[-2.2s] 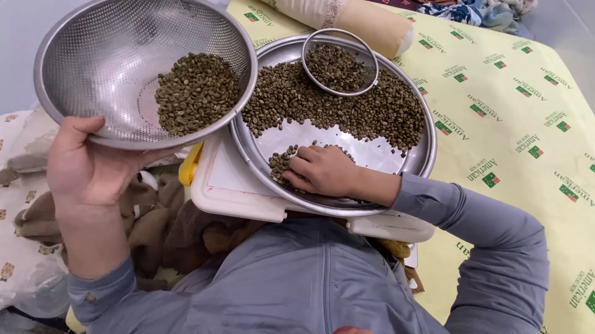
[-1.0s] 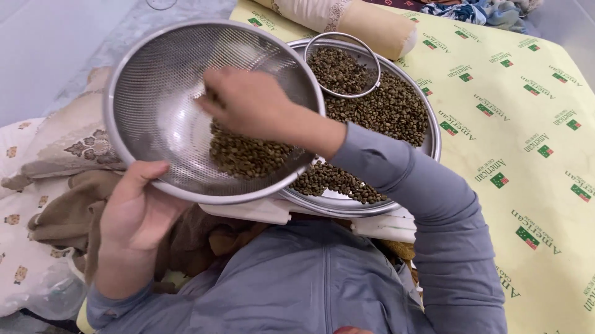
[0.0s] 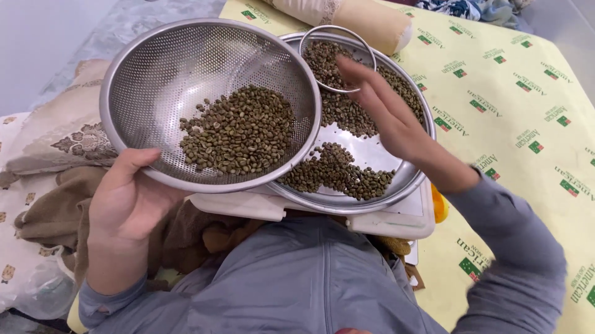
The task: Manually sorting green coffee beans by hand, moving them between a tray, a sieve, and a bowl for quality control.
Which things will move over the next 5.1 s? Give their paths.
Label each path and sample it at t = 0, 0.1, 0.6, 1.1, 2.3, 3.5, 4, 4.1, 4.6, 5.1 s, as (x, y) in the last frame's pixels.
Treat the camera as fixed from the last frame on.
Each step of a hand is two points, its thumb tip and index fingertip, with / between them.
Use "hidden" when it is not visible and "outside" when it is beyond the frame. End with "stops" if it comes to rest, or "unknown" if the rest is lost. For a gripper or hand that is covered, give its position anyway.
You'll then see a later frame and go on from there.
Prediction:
left hand: (154, 157)/(170, 116) (154, 156)/(169, 113) (155, 155)/(173, 117) (151, 154)/(166, 110) (152, 153)/(172, 112) (157, 155)/(178, 119) stops
right hand: (363, 89)/(340, 60) (367, 129)/(377, 139) (330, 167)/(330, 139) (294, 188)/(278, 165) (364, 84)/(363, 119) (227, 84)/(208, 42) (385, 146)/(391, 151) (380, 154)/(386, 156) (341, 182)/(342, 138) (291, 185)/(277, 143)

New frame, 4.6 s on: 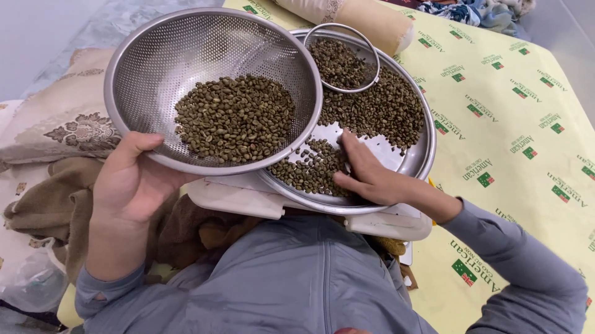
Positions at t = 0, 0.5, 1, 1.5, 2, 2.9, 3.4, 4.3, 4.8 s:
left hand: (156, 143)/(176, 104) (157, 142)/(178, 105) (158, 145)/(180, 103) (160, 143)/(180, 105) (163, 145)/(183, 109) (162, 145)/(184, 113) (164, 146)/(187, 117) stops
right hand: (341, 178)/(343, 134) (291, 180)/(278, 137) (302, 189)/(276, 168) (285, 181)/(270, 168) (284, 179)/(281, 167) (353, 41)/(352, 71) (211, 133)/(213, 86) (361, 45)/(337, 25) (315, 189)/(311, 135)

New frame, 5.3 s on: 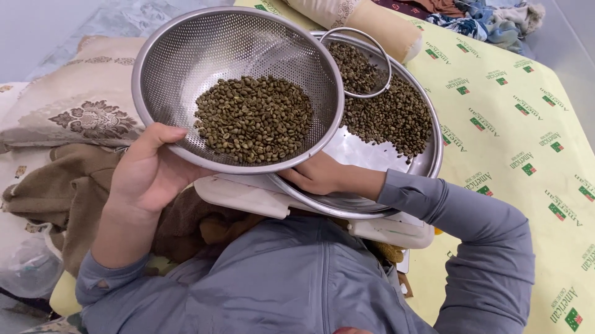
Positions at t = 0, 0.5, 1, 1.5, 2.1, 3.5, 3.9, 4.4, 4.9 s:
right hand: (284, 171)/(272, 164) (302, 184)/(283, 168) (291, 181)/(287, 173) (300, 175)/(315, 180) (278, 58)/(299, 92) (300, 125)/(293, 121) (305, 153)/(300, 147) (305, 181)/(302, 177) (315, 160)/(309, 157)

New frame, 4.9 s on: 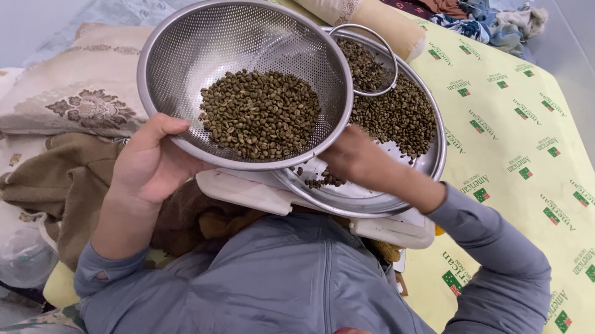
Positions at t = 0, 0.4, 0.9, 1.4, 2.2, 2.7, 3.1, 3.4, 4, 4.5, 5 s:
right hand: (318, 157)/(312, 153) (386, 61)/(385, 57) (354, 151)/(351, 149) (371, 181)/(370, 177) (304, 182)/(292, 147) (285, 173)/(294, 168) (295, 175)/(308, 175) (363, 151)/(359, 146) (254, 80)/(275, 82) (367, 141)/(366, 140) (334, 152)/(322, 138)

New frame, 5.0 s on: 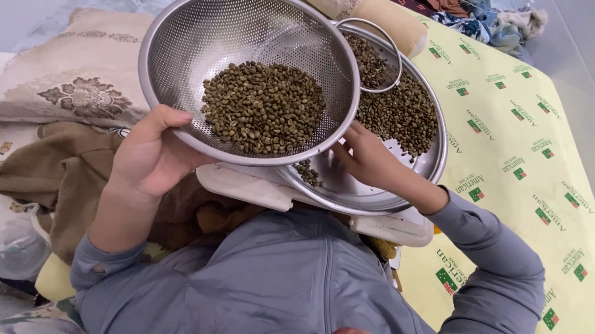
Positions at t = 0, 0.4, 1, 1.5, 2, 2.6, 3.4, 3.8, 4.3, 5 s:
right hand: (337, 148)/(325, 134) (299, 174)/(290, 160) (299, 177)/(307, 175) (314, 166)/(330, 174) (350, 13)/(342, 47) (369, 134)/(370, 130) (307, 179)/(307, 173) (305, 182)/(318, 183) (338, 161)/(343, 165) (278, 53)/(298, 54)

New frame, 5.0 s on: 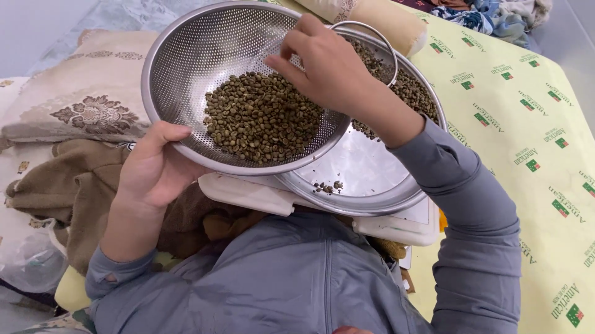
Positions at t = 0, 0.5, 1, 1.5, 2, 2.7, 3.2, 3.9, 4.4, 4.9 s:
perforated steel colander bowl: (248, 87) (202, 66) (80, 65) (118, 127) (148, 154) (147, 156) (152, 154) stops
left hand: (182, 133)/(203, 101) (126, 120)/(137, 65) (58, 119)/(65, 92) (96, 164)/(97, 146) (112, 178)/(114, 165) (110, 178)/(116, 171) (81, 138)/(66, 131) (329, 81)/(330, 75) (330, 93)/(338, 98) (324, 100)/(331, 103)
right hand: (270, 60)/(291, 60) (380, 77)/(382, 75) (361, 178)/(353, 172) (348, 184)/(335, 179) (332, 184)/(324, 177) (328, 181)/(322, 177) (380, 86)/(377, 82) (374, 68)/(367, 56) (365, 106)/(359, 104) (362, 115)/(353, 109)

